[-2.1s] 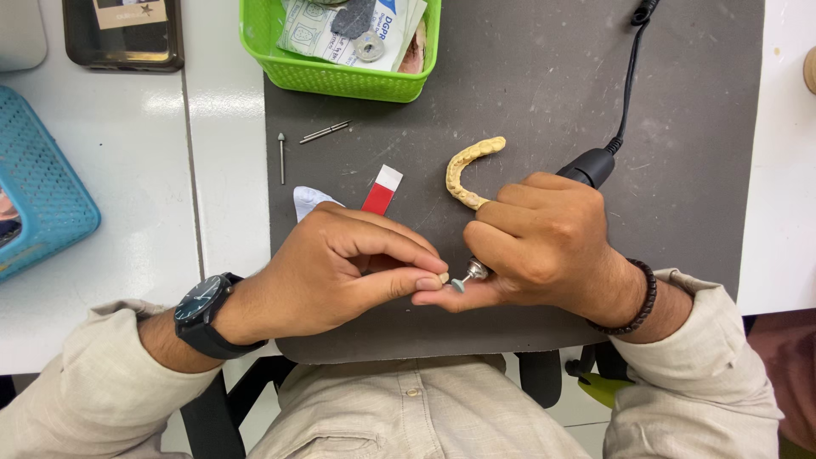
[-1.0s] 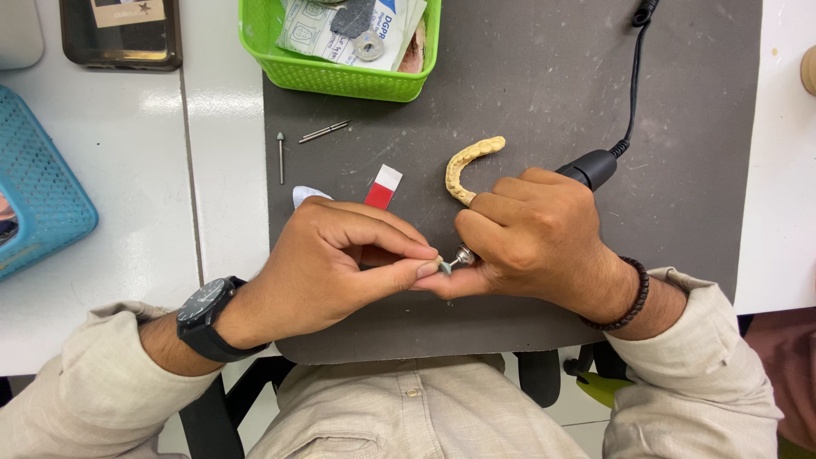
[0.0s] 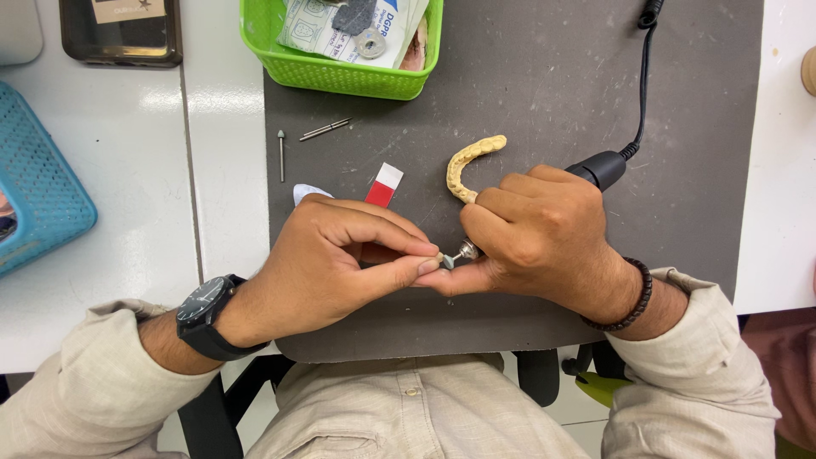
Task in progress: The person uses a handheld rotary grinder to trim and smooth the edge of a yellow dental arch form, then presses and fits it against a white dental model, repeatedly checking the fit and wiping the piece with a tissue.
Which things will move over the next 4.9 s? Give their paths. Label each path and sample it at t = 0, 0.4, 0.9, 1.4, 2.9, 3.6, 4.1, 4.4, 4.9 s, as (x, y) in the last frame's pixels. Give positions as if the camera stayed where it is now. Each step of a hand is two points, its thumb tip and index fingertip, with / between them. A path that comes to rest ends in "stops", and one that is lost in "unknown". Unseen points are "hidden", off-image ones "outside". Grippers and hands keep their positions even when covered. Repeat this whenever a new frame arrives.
black handheld rotary grinder: (587, 173) (584, 173) (584, 173) (581, 174) (513, 201) (520, 227) (603, 145) (607, 154) (602, 159)
ivory tooth crown: (439, 258) (439, 258) (439, 257) (439, 258) (436, 204) (452, 223) (457, 249) (455, 244) (453, 240)
left hand: (424, 266)/(431, 254) (424, 266)/(430, 253) (424, 269)/(431, 254) (423, 268)/(430, 255) (433, 223)/(445, 182) (440, 237)/(459, 211) (439, 257)/(454, 239) (434, 250)/(450, 232) (435, 248)/(447, 228)
right hand: (413, 275)/(510, 244) (414, 274)/(507, 243) (414, 280)/(507, 246) (412, 274)/(506, 248) (451, 213)/(445, 190) (449, 235)/(504, 220) (431, 266)/(530, 222) (432, 258)/(524, 225) (427, 261)/(511, 223)

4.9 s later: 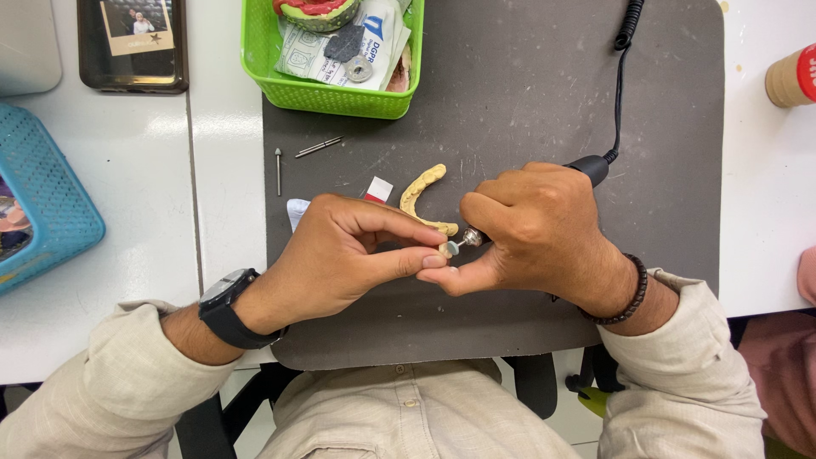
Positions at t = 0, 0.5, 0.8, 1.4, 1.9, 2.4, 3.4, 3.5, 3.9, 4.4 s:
black handheld rotary grinder: (581, 170) (589, 169) (598, 175) (599, 178) (599, 178) (596, 166) (585, 160) (589, 160) (590, 166) (589, 167)
left hand: (427, 257)/(439, 238) (428, 258)/(441, 239) (428, 258)/(439, 241) (428, 261)/(436, 245) (428, 256)/(438, 240) (432, 253)/(446, 241) (427, 252)/(444, 232) (428, 259)/(445, 239) (434, 270)/(447, 255) (432, 271)/(444, 253)
right hand: (419, 270)/(499, 232) (420, 263)/(512, 233) (418, 263)/(513, 236) (417, 262)/(508, 236) (417, 262)/(510, 235) (423, 266)/(523, 240) (426, 278)/(522, 239) (420, 281)/(520, 241) (420, 286)/(517, 244) (418, 283)/(514, 244)

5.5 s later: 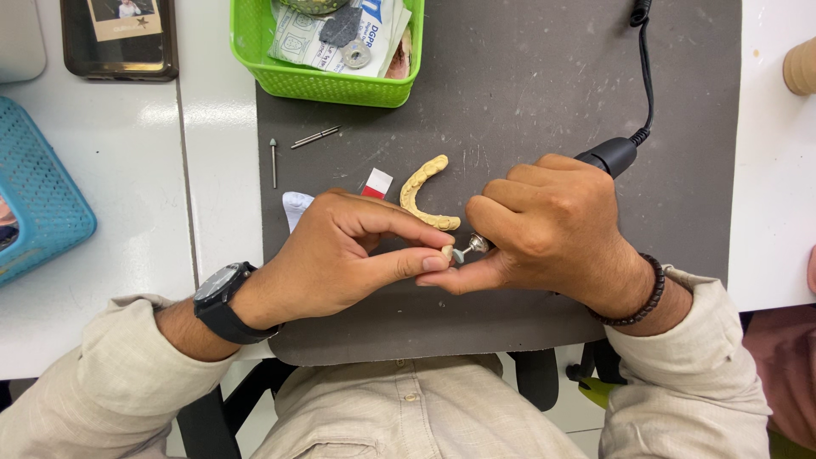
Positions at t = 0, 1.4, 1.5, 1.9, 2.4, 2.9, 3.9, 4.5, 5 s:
black handheld rotary grinder: (599, 159) (608, 163) (606, 164) (606, 165) (602, 166) (603, 169) (605, 171) (609, 170) (617, 170)
left hand: (432, 261)/(445, 246) (430, 258)/(442, 240) (430, 262)/(441, 242) (431, 262)/(442, 242) (432, 264)/(440, 243) (429, 263)/(438, 244) (428, 262)/(437, 242) (430, 260)/(438, 241) (428, 247)/(444, 226)
right hand: (416, 274)/(520, 239) (423, 251)/(524, 233) (422, 255)/(518, 234) (424, 253)/(517, 232) (422, 253)/(514, 235) (420, 254)/(512, 232) (422, 251)/(511, 232) (420, 253)/(515, 232) (428, 246)/(525, 230)

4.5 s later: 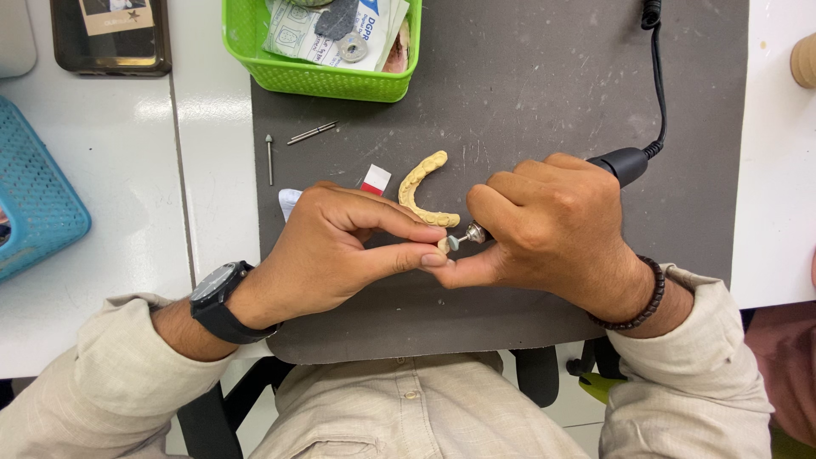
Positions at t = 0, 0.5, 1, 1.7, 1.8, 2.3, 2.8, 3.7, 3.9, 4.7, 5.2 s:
black handheld rotary grinder: (612, 166) (620, 166) (609, 162) (601, 164) (604, 164) (609, 165) (610, 166) (594, 163) (593, 163) (594, 165) (537, 131)
ivory tooth crown: (442, 245) (443, 235) (442, 239) (445, 246) (445, 245) (446, 244) (445, 244) (447, 252) (446, 252) (446, 255) (401, 174)
left hand: (429, 258)/(438, 238) (427, 245)/(443, 223) (427, 248)/(444, 227) (426, 254)/(441, 238) (428, 254)/(442, 238) (427, 253)/(442, 237) (428, 254)/(441, 238) (428, 262)/(444, 244) (428, 263)/(444, 245) (430, 265)/(442, 246) (385, 184)/(400, 158)
right hand: (419, 250)/(516, 229) (428, 243)/(525, 227) (416, 265)/(519, 229) (414, 261)/(511, 230) (415, 264)/(511, 230) (412, 263)/(517, 231) (413, 266)/(517, 233) (417, 263)/(514, 238) (416, 264)/(512, 239) (416, 263)/(512, 238) (504, 142)/(525, 126)

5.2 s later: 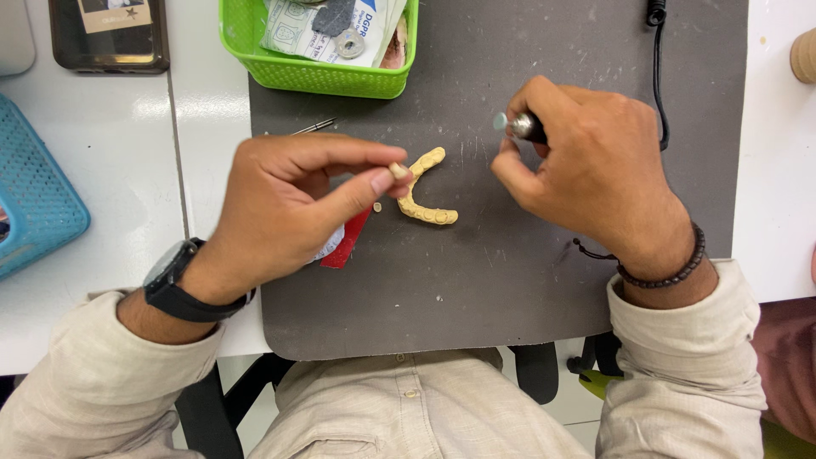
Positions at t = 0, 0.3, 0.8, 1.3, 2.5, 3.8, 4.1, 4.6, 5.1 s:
black handheld rotary grinder: (535, 128) (507, 102) (517, 114) (551, 118) stops
yellow dental arch model: (407, 196) (407, 196) (407, 196) (407, 196) (406, 191) (401, 193) (408, 179) stops
ivory tooth crown: (399, 171) (372, 141) (402, 168) (418, 199) (443, 215) hidden hidden hidden hidden
tiny beige tooth crown: (377, 207) (377, 207) (377, 207) hidden hidden hidden hidden (418, 222) (423, 213)
left hand: (383, 181)/(399, 155) (365, 143)/(372, 125) (399, 186)/(396, 164) (419, 221)/(412, 200) (406, 230)/(405, 214) (375, 221)/(381, 212) (393, 201)/(397, 187) (406, 211)/(423, 209) (407, 213)/(423, 207)
right hand: (503, 139)/(524, 123) (504, 118)/(503, 89) (481, 129)/(485, 96) (434, 211)/(430, 192) (439, 233)/(436, 213) (459, 231)/(425, 215) (432, 208)/(449, 188) (430, 231)/(438, 217) (426, 214)/(443, 194)

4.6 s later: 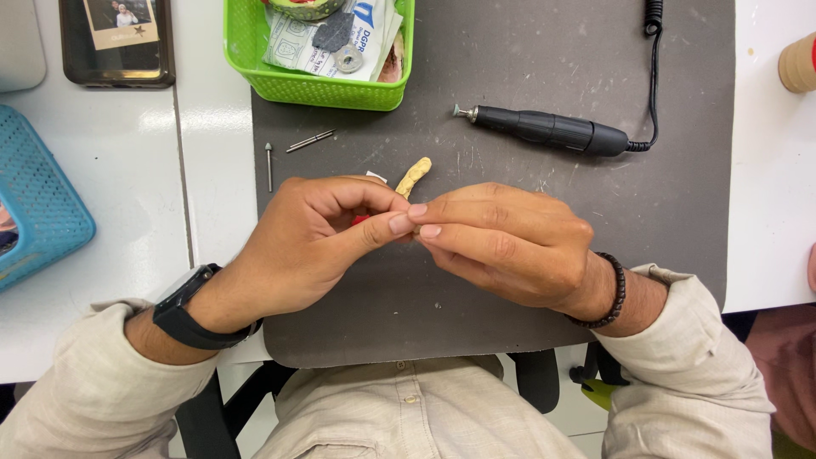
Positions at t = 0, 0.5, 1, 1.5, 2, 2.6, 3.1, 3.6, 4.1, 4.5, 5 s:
yellow dental arch model: (404, 187) (404, 187) (404, 187) (404, 202) (404, 204) (404, 204) (405, 205) (404, 203) (423, 200) (421, 208) (420, 215)
ivory tooth crown: hidden hidden hidden (440, 223) (440, 223) hidden hidden hidden (448, 197) hidden hidden
left hand: (403, 219)/(420, 217) (404, 221)/(421, 215) (409, 219)/(419, 211) (400, 235)/(403, 217) (404, 236)/(403, 220) (405, 235)/(402, 221) (402, 236)/(403, 222) (405, 235)/(409, 216) (411, 221)/(412, 176) (411, 226)/(411, 190) (408, 231)/(420, 209)
right hand: (427, 238)/(434, 225) (423, 222)/(439, 202) (417, 225)/(435, 202) (424, 236)/(414, 199) (423, 238)/(423, 207) (428, 233)/(422, 207) (444, 246)/(431, 231) (449, 246)/(428, 223) (437, 215)/(441, 176) (435, 226)/(442, 196) (429, 237)/(439, 201)

